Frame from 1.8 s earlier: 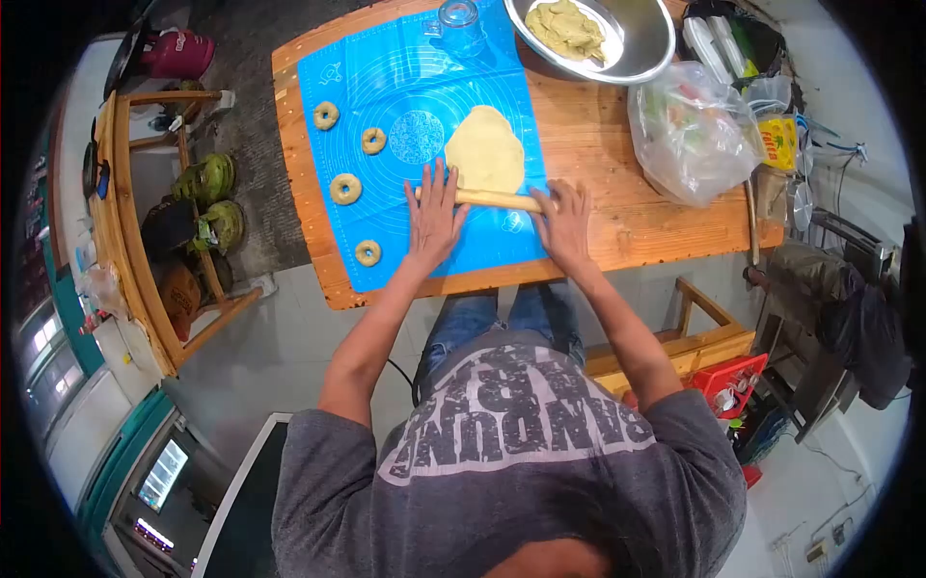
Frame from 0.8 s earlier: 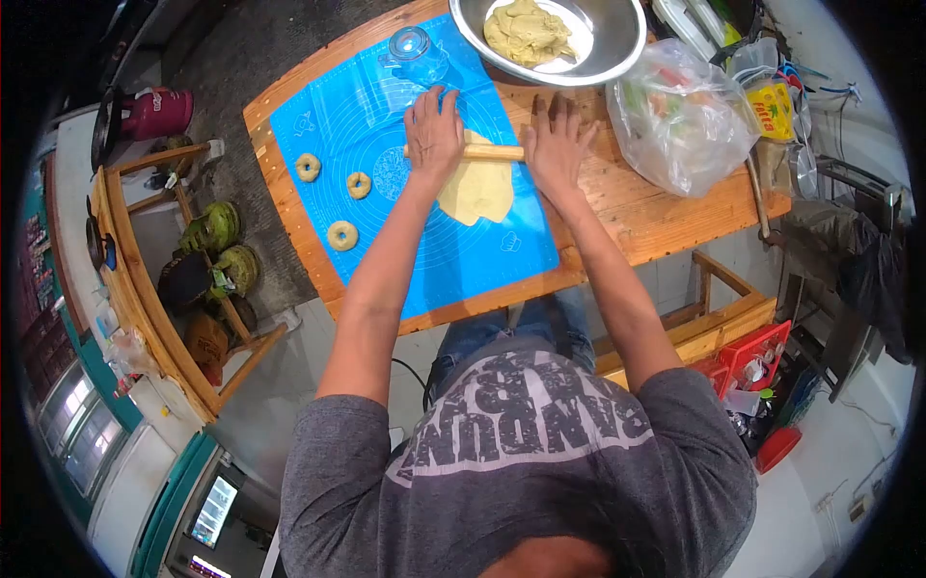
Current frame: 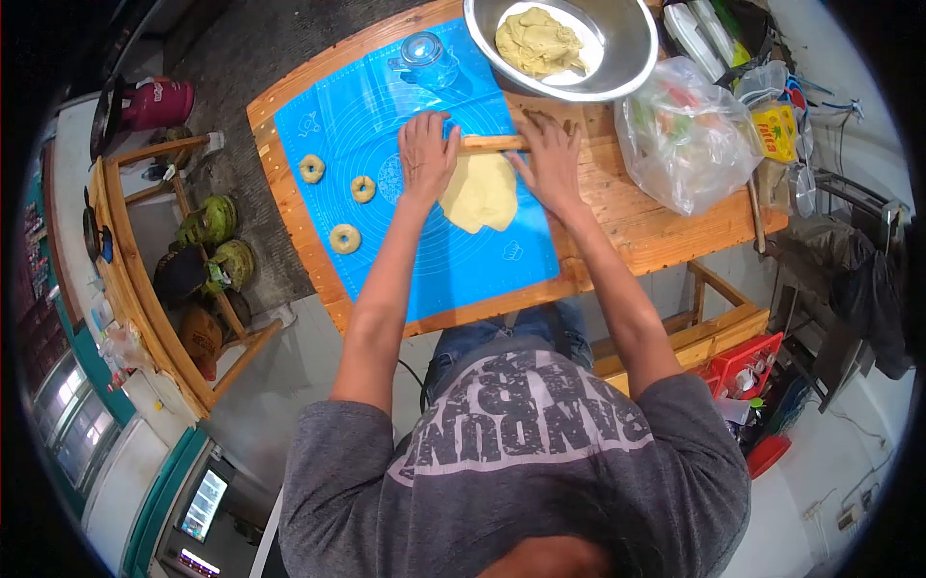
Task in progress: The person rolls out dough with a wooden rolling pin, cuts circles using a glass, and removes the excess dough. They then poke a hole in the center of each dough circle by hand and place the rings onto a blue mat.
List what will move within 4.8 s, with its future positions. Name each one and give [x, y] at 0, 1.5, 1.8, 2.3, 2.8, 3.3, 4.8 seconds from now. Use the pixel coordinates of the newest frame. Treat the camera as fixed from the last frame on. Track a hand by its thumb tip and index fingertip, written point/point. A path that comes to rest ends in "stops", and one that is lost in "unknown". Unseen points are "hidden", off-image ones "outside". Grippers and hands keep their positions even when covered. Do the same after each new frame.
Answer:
wooden rolling pin: [489, 143] [476, 157] stops
clear drinking glass: [424, 58] [416, 58] [458, 116] [464, 204] [451, 210] [465, 198] [464, 199]
left hand: [456, 129]/[447, 117] [442, 209]/[434, 188] [433, 247]/[424, 228] [437, 245]/[427, 227] stops
right hand: [516, 149]/[520, 121] [407, 74]/[408, 33] [436, 143]/[451, 96] [460, 221]/[450, 186] [437, 220]/[425, 179] [449, 207]/[446, 197] [449, 198]/[450, 194]

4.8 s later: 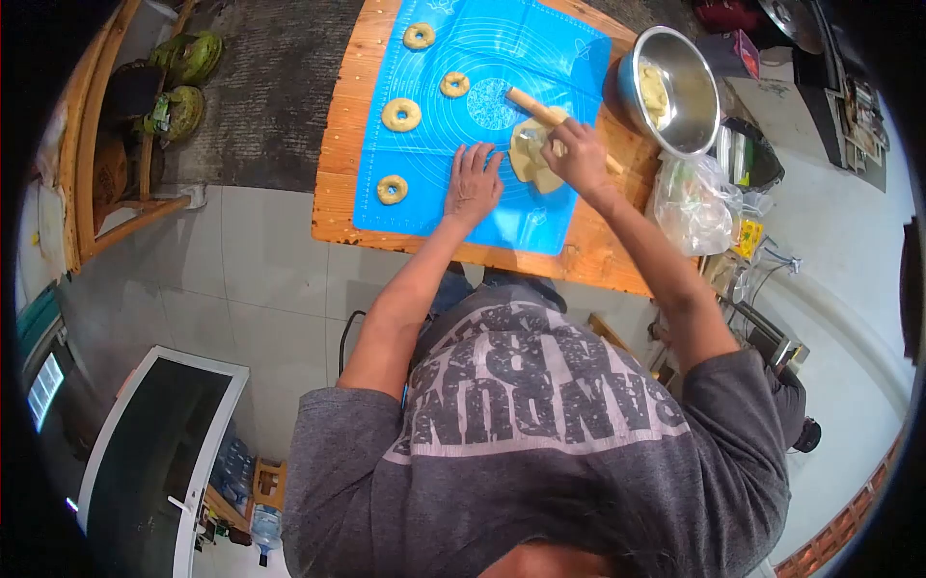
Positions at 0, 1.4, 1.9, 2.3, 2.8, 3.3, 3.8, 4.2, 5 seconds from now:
wooden rolling pin: [566, 130] [566, 130] [568, 128] [577, 82] stops
left hand: [496, 176]/[500, 154] [496, 175]/[501, 153] [496, 173]/[501, 153] [512, 165]/[512, 139] [539, 108]/[545, 96] [552, 119]/[559, 108] [554, 119]/[557, 108] [531, 126]/[529, 120] [508, 149]/[523, 122]
right hand: [547, 141]/[554, 138] [551, 134]/[562, 129] [590, 153]/[591, 136] [593, 109]/[598, 96] [577, 128]/[580, 118] [576, 131]/[574, 124] [580, 126]/[576, 116] [560, 155]/[578, 129] [550, 141]/[564, 130]

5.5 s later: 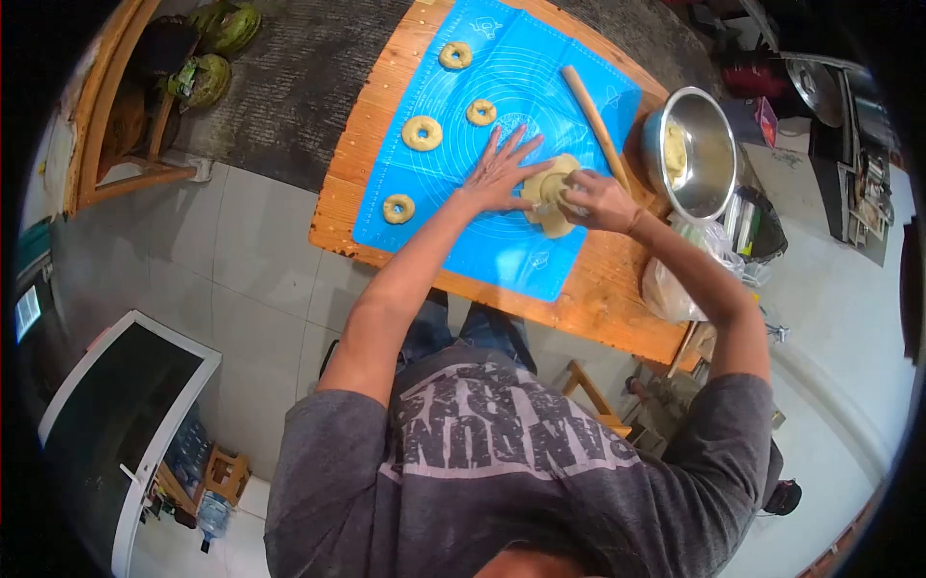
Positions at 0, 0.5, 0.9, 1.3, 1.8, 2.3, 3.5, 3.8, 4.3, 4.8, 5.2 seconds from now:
clear drinking glass: [566, 192] [571, 193] [616, 194] [619, 150] [563, 109] [575, 114] stops
round dough piece: hidden hidden [558, 192] [558, 192] [558, 192] [565, 194] [552, 200] [550, 204] [561, 204] [575, 209] [579, 208]
right hand: [568, 205]/[569, 195] [569, 181]/[580, 180] [619, 182]/[623, 189] [619, 142]/[627, 145] [553, 110]/[569, 90] [585, 200]/[592, 175] [558, 213]/[560, 191] [554, 215]/[557, 197] [567, 212]/[565, 198] [579, 213]/[577, 203] [585, 213]/[583, 199]

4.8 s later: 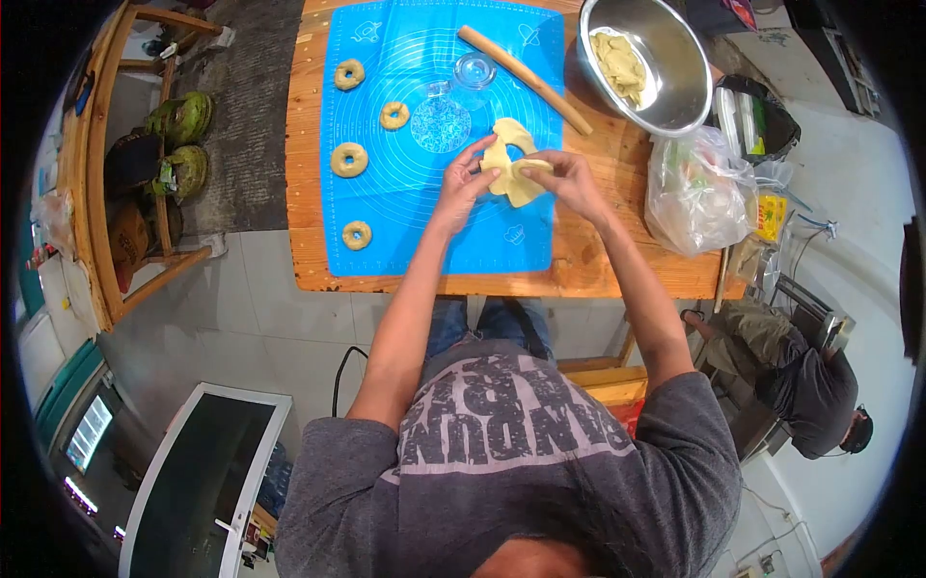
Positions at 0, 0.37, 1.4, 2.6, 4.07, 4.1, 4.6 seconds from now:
rolled dough sheet: [506, 163] [508, 159] [506, 153] [499, 127] [657, 61] stops
round dough piece: [532, 169] [534, 167] [545, 175] [589, 235] [561, 195] [563, 197] [519, 216]
left hand: [502, 172]/[495, 137] [505, 161]/[498, 135] [531, 190]/[500, 139] [530, 152]/[536, 144] [586, 190]/[583, 185] [587, 193]/[583, 188] [540, 223]/[540, 205]
right hand: [524, 175]/[522, 164] [529, 172]/[524, 158] [542, 170]/[540, 158] [609, 229]/[604, 222] [620, 202]/[621, 188] [619, 205]/[619, 193] [557, 221]/[555, 218]

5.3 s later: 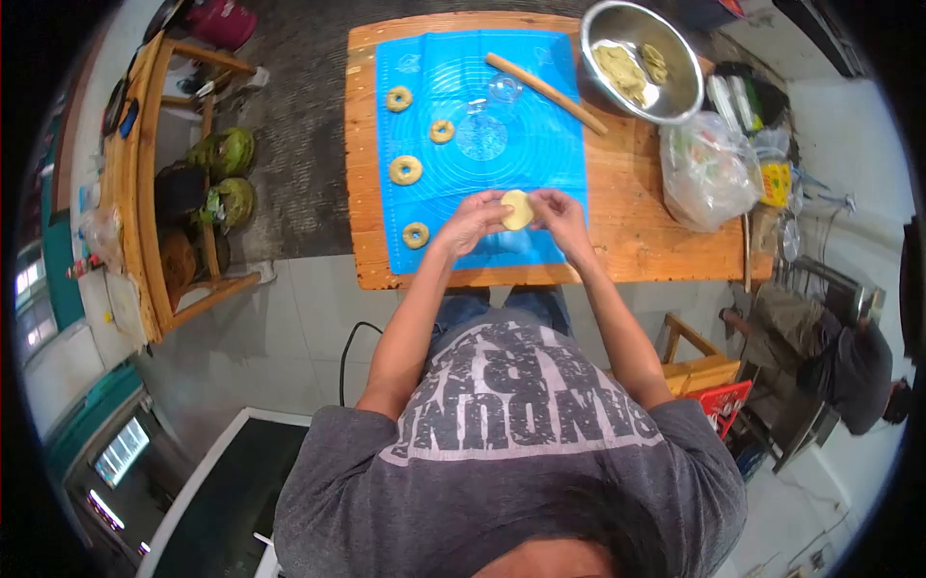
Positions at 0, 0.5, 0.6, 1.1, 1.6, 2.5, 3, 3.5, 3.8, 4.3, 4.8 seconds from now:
left hand: [511, 203]/[517, 197] [507, 213]/[506, 212] [504, 212]/[505, 211] [509, 206]/[505, 190] [503, 200]/[501, 196] [506, 190]/[513, 188] [508, 200]/[523, 201] [507, 202]/[521, 205] [508, 200]/[523, 204] [511, 200]/[524, 206] [519, 208]/[530, 218]
right hand: [529, 198]/[529, 197] [520, 211]/[516, 211] [516, 213]/[512, 211] [522, 198]/[521, 190] [516, 192]/[516, 192] [532, 195]/[544, 215] [511, 220]/[519, 235] [513, 226]/[519, 239] [512, 228]/[518, 240] [516, 226]/[522, 239] [522, 244]/[527, 241]

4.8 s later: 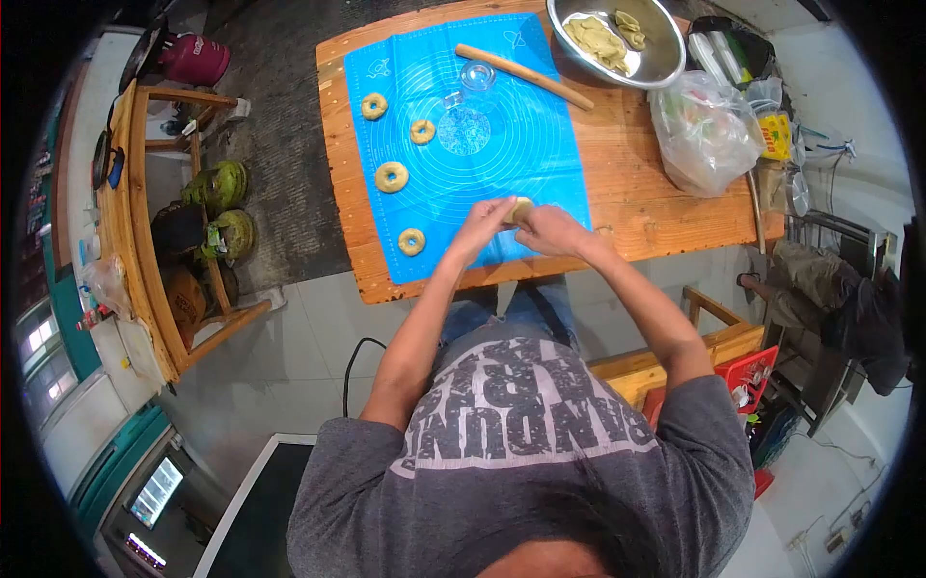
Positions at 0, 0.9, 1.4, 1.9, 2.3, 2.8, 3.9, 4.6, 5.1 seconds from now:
round dough piece: [518, 210] [517, 197] [522, 206] [514, 194] [517, 199] [512, 199] [514, 200] [515, 191] [518, 207]
left hand: [513, 197]/[527, 205] [506, 195]/[525, 194] [514, 200]/[523, 199] [503, 197]/[514, 187] [513, 196]/[520, 192] [495, 195]/[511, 194] [500, 192]/[518, 192] [500, 189]/[519, 186] [509, 197]/[525, 200]
right hand: [522, 234]/[527, 230] [511, 206]/[518, 226] [520, 226]/[525, 220] [512, 198]/[519, 215] [519, 220]/[522, 215] [512, 198]/[522, 215] [506, 205]/[516, 221] [501, 199]/[512, 213] [518, 225]/[525, 226]

